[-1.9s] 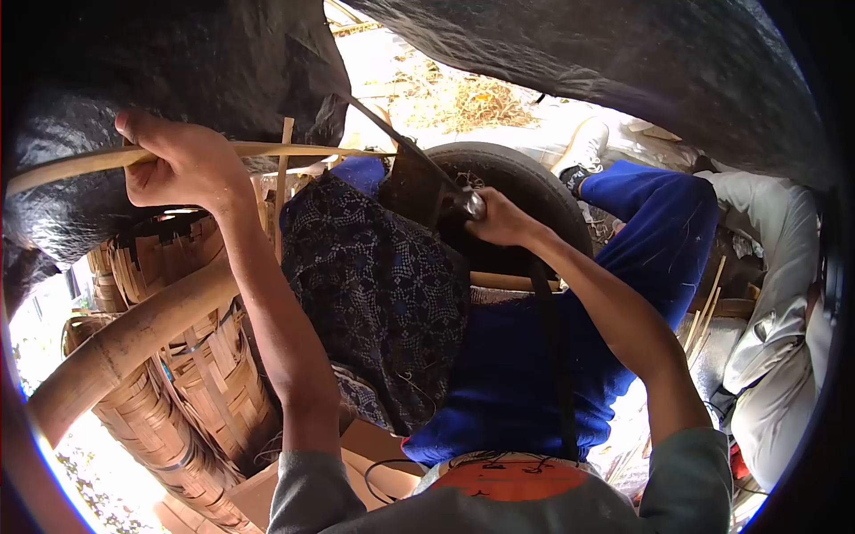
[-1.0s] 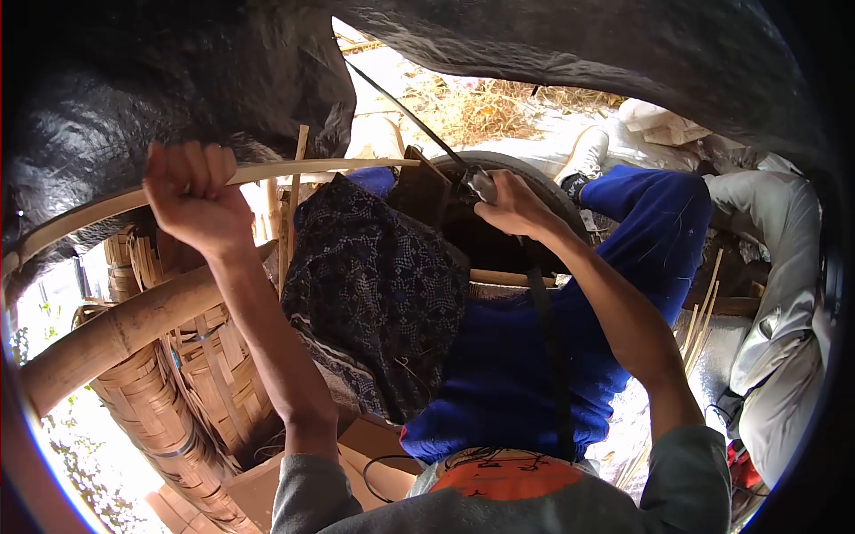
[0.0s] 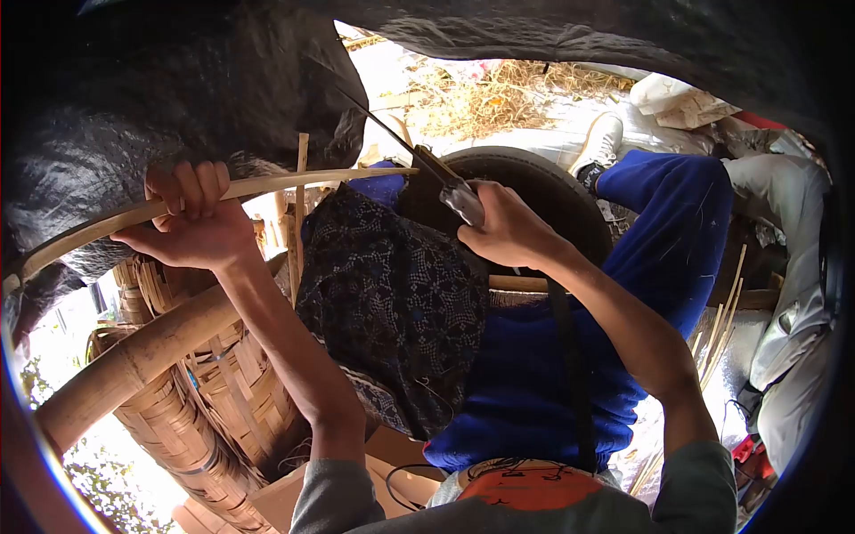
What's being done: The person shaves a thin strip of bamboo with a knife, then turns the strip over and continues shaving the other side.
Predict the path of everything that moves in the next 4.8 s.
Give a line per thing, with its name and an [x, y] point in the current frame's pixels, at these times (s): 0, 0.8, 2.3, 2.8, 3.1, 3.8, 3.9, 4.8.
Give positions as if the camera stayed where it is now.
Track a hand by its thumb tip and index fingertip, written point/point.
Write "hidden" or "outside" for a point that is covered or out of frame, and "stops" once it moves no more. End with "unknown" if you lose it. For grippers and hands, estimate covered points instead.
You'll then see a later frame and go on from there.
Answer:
long knife with metal handle: [405, 144] [356, 147] [379, 150] [369, 135] [373, 137] [390, 181] [358, 151] [384, 139]
left hand: [107, 244]/[173, 205] [114, 255]/[171, 228] [119, 260]/[180, 232] [118, 250]/[180, 224] [118, 257]/[182, 227] [113, 247]/[175, 220] [116, 250]/[179, 219] [113, 233]/[177, 198]
right hand: [467, 229]/[476, 220] [428, 242]/[425, 232] [454, 241]/[453, 236] [432, 247]/[433, 239] [435, 233]/[442, 227] [450, 256]/[450, 245] [438, 243]/[434, 235] [463, 221]/[458, 215]

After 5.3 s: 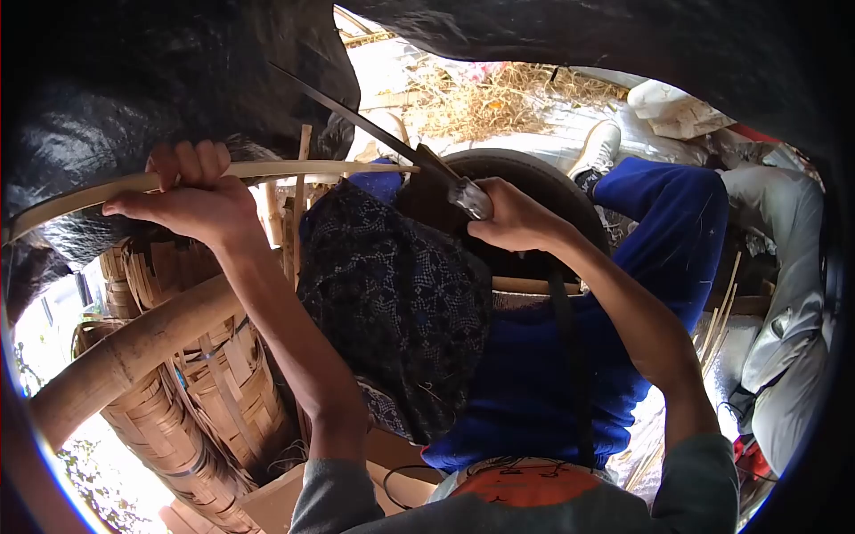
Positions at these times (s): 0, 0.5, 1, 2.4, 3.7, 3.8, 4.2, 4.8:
long thin bamboo strip: [240, 170] [253, 155] [242, 158] [265, 181] [247, 185] [247, 191] [261, 179] [167, 172]
long knife with metal handle: [390, 140] [367, 131] [424, 148] [401, 161] [412, 156] [410, 165] [358, 159] [384, 124]
left hand: [105, 217]/[175, 184] [105, 197]/[184, 163] [103, 195]/[178, 162] [160, 159]/[217, 185] [154, 174]/[197, 193] [158, 180]/[195, 206] [157, 171]/[204, 178] [166, 143]/[208, 176]
right hand: [479, 228]/[474, 218] [459, 225]/[451, 207] [486, 216]/[487, 204] [455, 268]/[453, 261] [476, 241]/[481, 229] [478, 249]/[483, 238] [433, 260]/[430, 245] [447, 253]/[446, 239]

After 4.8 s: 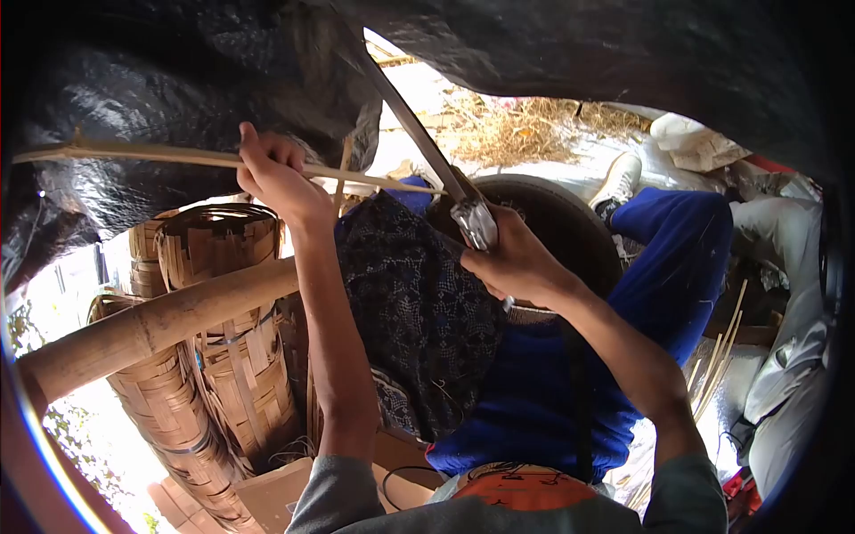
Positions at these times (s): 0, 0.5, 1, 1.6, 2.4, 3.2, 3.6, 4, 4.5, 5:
long thin bamboo strip: [232, 160] [217, 187] [228, 200] [164, 56] hidden [331, 265] [458, 202] [458, 161] [397, 167] [344, 166]
long knife with metal handle: [425, 144] [418, 189] [412, 185] [493, 91] hidden [721, 130] [706, 182] [733, 201] [747, 217] [715, 228]
left hand: [234, 135]/[269, 170] [134, 141]/[165, 183] [133, 151]/[169, 198] [170, 85]/[220, 65] unknown
right hand: [470, 258]/[470, 246] [469, 285]/[474, 267] [457, 301]/[470, 290] [530, 293]/[550, 271] unknown

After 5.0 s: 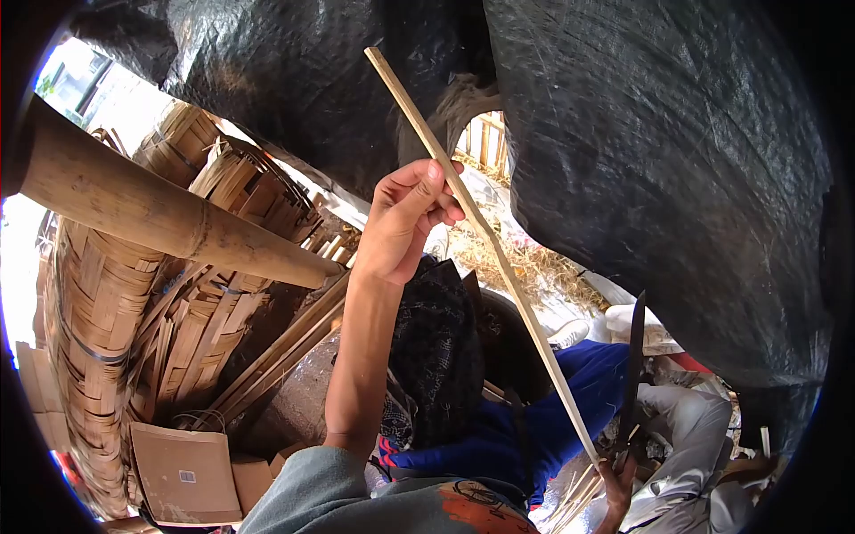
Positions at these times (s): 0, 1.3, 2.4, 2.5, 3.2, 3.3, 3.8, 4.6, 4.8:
long thin bamboo strip: [502, 260] [447, 174] [462, 223] [453, 224] [557, 271] [529, 245] [530, 207] [559, 211] [566, 223]
long knife with metal handle: [632, 380] [620, 273] [609, 323] [609, 322] [575, 310] [564, 314] [500, 296] [545, 268] [542, 282]
left hand: [432, 162]/[462, 172] [230, 1]/outside unknown
right hand: [604, 465]/[619, 449] [613, 355]/[622, 345] [596, 393]/[597, 392] [596, 393]/[598, 390] [554, 404]/[562, 394] [547, 408]/[549, 406] [496, 388]/[511, 394] [530, 370]/[537, 366] [532, 378]/[537, 372]

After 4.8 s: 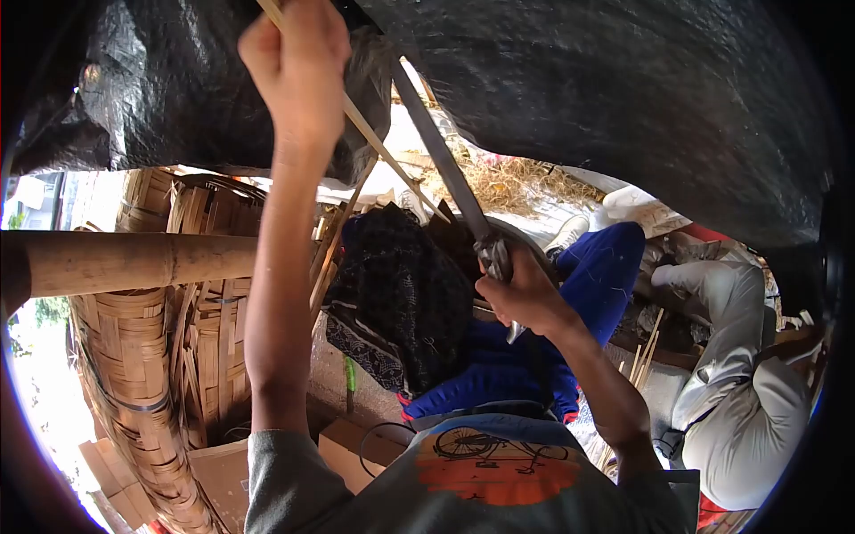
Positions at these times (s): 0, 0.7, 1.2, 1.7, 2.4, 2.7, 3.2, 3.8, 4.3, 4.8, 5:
long thin bamboo strip: [350, 109] [396, 123] [394, 136] [366, 81] [388, 105] [389, 109] [401, 107] [426, 103] [438, 103] [387, 125] [400, 140]
long knife with metal handle: [454, 180] [442, 190] [513, 153] [497, 189] [476, 197] [514, 153] [497, 160] [479, 180] [485, 192] [505, 196] [494, 205]
left hand: outside/[315, 51] outside/[345, 54] outside/[340, 84] [396, 57]/[390, 112] [410, 80]/[402, 131] [411, 83]/[403, 135] [424, 87]/[413, 136] [451, 85]/[436, 132] [455, 92]/[444, 138] [417, 106]/[412, 157] [388, 86]/[394, 140]
right hand: [481, 282]/[487, 275] [466, 294]/[465, 277] [524, 266]/[522, 258] [514, 298]/[517, 293] [496, 304]/[501, 299] [511, 269]/[515, 255] [494, 278]/[504, 267] [499, 292]/[496, 275] [492, 295]/[497, 285] [511, 302]/[508, 289] [503, 306]/[507, 306]

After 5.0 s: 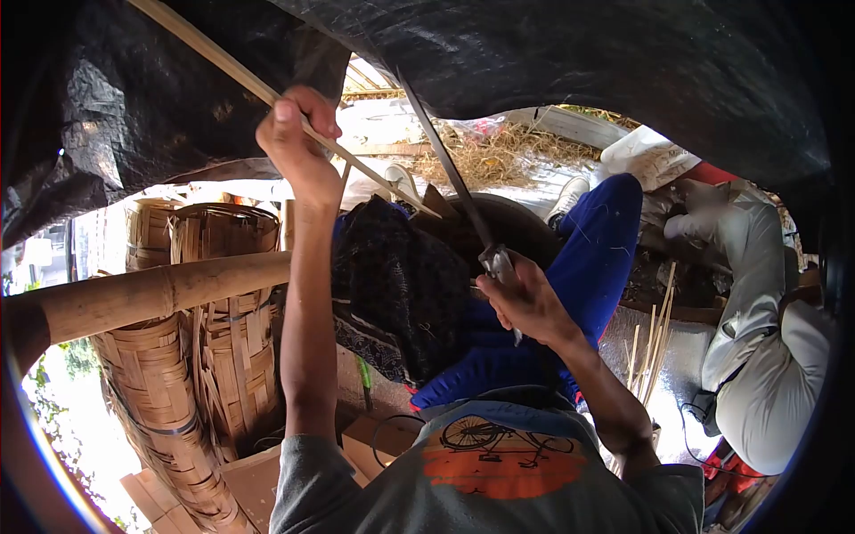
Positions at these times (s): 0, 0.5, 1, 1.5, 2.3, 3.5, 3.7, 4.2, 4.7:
long thin bamboo strip: [314, 135] [240, 98] [243, 91] [252, 85] [243, 92] [259, 91] [298, 104] [260, 94] [286, 71]
long knife with metal handle: [454, 178] [435, 145] [422, 132] [420, 139] [414, 187] [425, 192] [429, 143] [457, 136] [432, 217]
left hand: [286, 89]/[313, 136] [248, 57]/[264, 118] [250, 51]/[267, 108] [260, 40]/[276, 103] [260, 42]/[277, 101] [260, 50]/[283, 107] [299, 61]/[322, 117] [262, 52]/[273, 114] [301, 33]/[312, 96]
right hand: [480, 282]/[488, 282] [456, 277]/[469, 261] [454, 267]/[456, 243] [458, 282]/[462, 255] [447, 289]/[452, 271] [447, 306]/[443, 283] [458, 269]/[464, 254] [478, 269]/[486, 256] [445, 313]/[446, 282]

